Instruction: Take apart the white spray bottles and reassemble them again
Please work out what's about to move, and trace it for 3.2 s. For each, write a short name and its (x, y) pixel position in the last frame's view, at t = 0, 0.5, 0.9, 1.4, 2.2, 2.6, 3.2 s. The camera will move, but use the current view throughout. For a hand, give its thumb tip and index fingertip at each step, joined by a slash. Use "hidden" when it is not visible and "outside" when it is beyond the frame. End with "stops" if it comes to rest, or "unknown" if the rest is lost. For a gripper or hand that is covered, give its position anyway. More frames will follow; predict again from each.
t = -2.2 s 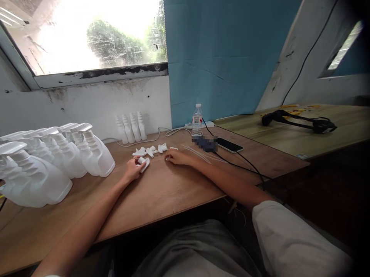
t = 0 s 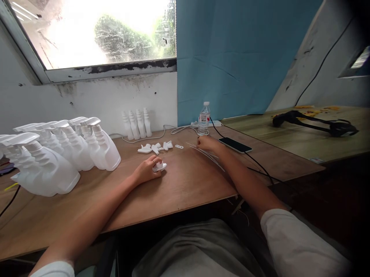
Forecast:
thin translucent dip tube: hidden hidden (203, 153) (197, 142) (180, 140) stops
right hand: (198, 148)/(201, 150) (204, 153)/(205, 154) (202, 154)/(205, 155) (198, 147)/(201, 147) (185, 133)/(186, 132) (183, 135)/(184, 133) (177, 142)/(180, 139)

